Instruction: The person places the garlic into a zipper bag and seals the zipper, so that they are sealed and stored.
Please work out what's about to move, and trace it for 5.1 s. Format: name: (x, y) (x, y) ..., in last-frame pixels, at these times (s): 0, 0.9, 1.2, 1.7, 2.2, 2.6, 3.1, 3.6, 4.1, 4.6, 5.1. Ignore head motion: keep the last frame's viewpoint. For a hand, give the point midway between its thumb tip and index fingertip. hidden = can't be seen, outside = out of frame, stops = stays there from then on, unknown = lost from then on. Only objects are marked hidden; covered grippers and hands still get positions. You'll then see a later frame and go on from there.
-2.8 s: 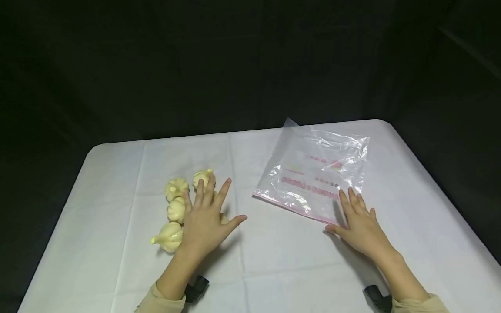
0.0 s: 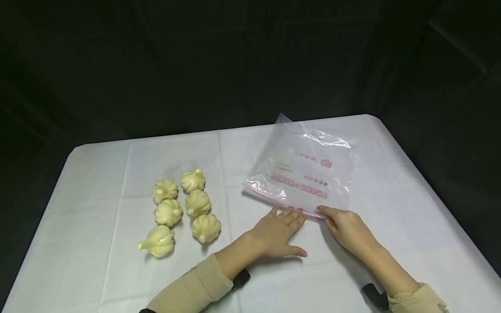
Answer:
left hand: (313, 229) (317, 220) (317, 223) (315, 224) unknown
right hand: (328, 210) (334, 202) (337, 199) (341, 194) (343, 189) (342, 192) (335, 195) (332, 195) stops

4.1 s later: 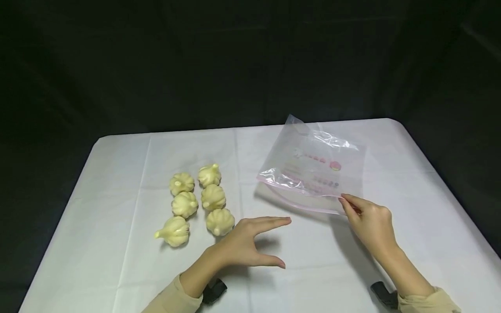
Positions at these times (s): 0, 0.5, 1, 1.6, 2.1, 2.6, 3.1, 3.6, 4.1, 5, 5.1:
garlic bulb: (220, 222) (220, 222) (220, 222) (220, 222) (220, 222) (221, 221) (221, 221) (225, 222) (244, 219) (281, 213) (284, 213)
left hand: (295, 238) (256, 229) (235, 224) (236, 220) (237, 218) (235, 220) (232, 218) (236, 219) (253, 215) (288, 210) (290, 210)

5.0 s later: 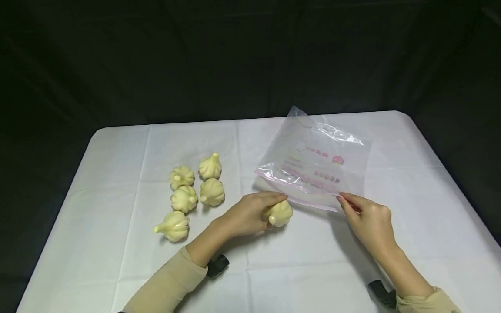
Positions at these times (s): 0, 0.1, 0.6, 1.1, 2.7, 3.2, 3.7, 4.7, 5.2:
clear zipper bag with pink print: (317, 160) (317, 160) (317, 160) (316, 160) (320, 161) (321, 161) (327, 160) stops
garlic bulb: (279, 212) (283, 212) (292, 210) (296, 206) (302, 201) (303, 202) (300, 191) (298, 177) (301, 176)
left hand: (287, 208) (290, 208) (299, 207) (304, 204) (311, 200) (312, 200) (309, 189) (308, 184) (314, 180)

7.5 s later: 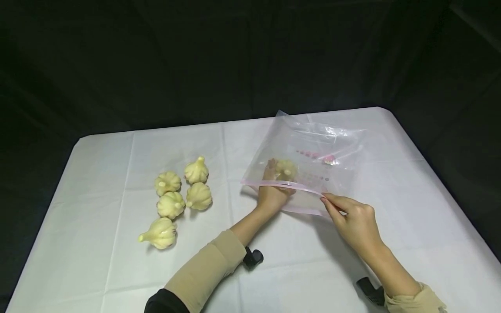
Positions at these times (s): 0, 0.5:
left hand: (292, 174) (287, 204)

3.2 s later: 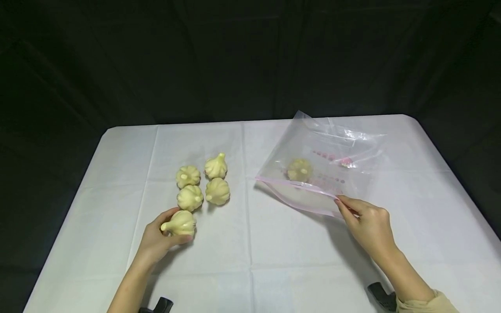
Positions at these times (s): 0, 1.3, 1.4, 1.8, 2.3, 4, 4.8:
garlic bulb: (182, 224) (216, 224) (222, 224) (241, 221) (265, 214) (299, 201) (305, 199)
left hand: (197, 219) (232, 219) (237, 219) (255, 217) (277, 211) (308, 201) (314, 200)

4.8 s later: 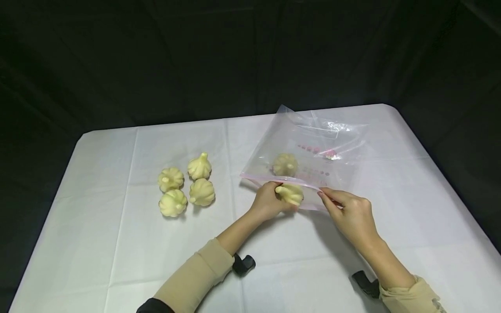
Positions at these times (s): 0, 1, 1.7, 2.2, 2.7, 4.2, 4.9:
garlic bulb: (290, 194) (295, 191) (296, 187) (297, 184) (297, 181) (292, 179) (292, 179)
left hand: (300, 195) (305, 193) (304, 185) (305, 183) (306, 178) (296, 182) unknown

